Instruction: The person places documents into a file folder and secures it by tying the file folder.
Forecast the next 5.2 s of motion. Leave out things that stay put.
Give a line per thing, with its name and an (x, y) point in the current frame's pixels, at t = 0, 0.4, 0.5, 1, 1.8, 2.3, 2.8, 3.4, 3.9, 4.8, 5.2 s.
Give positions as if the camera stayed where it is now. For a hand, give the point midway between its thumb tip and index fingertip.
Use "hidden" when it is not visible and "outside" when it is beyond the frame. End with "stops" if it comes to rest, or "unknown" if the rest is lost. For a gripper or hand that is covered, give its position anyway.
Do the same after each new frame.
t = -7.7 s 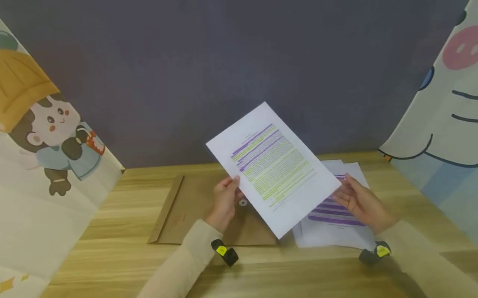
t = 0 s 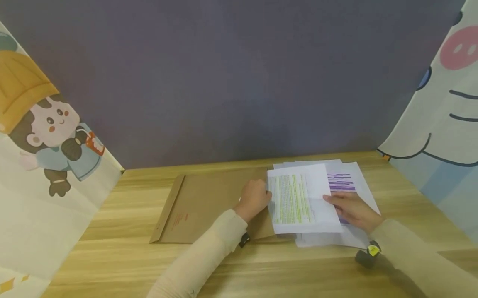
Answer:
sheet with yellow and purple highlighting: (299, 199) (295, 199) (294, 199) (290, 198) (287, 196) (283, 196) (280, 197) (277, 198) (275, 197) (269, 204) hidden
right hand: (326, 198) (318, 196) (314, 196) (307, 194) (297, 193) (290, 193) (285, 194) (280, 195) (279, 196) (270, 193) (264, 195)

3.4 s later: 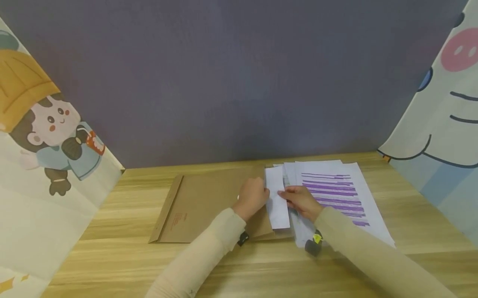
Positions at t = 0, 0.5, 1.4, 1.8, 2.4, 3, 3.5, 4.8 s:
sheet with yellow and purple highlighting: (277, 198) (276, 198) (270, 204) hidden hidden hidden hidden hidden
right hand: (280, 195) (279, 196) (270, 193) (264, 196) (276, 192) (325, 193) (359, 191) (375, 193)

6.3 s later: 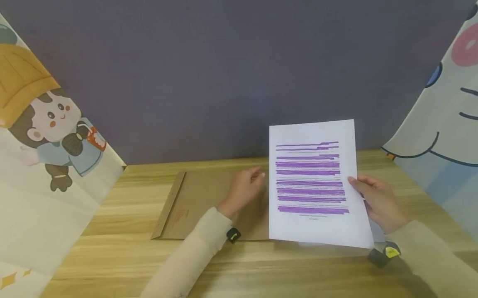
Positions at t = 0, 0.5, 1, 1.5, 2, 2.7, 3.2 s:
sheet with purple highlighting: (313, 181) (293, 182) (282, 182) (273, 174) (268, 167) (251, 145) (252, 147)
left hand: (265, 172) (256, 177) (248, 179) (239, 173) (236, 170) (224, 164) (228, 169)
right hand: (353, 178) (331, 175) (322, 173) (317, 166) (322, 164) (325, 163) (298, 182)

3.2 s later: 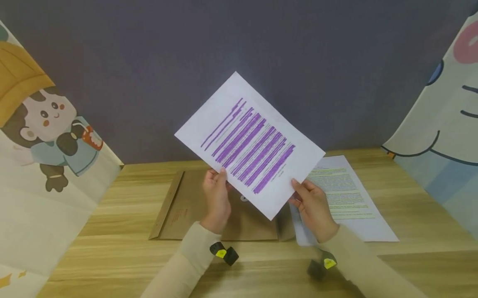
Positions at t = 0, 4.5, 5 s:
left hand: (225, 168) (271, 187) (274, 182)

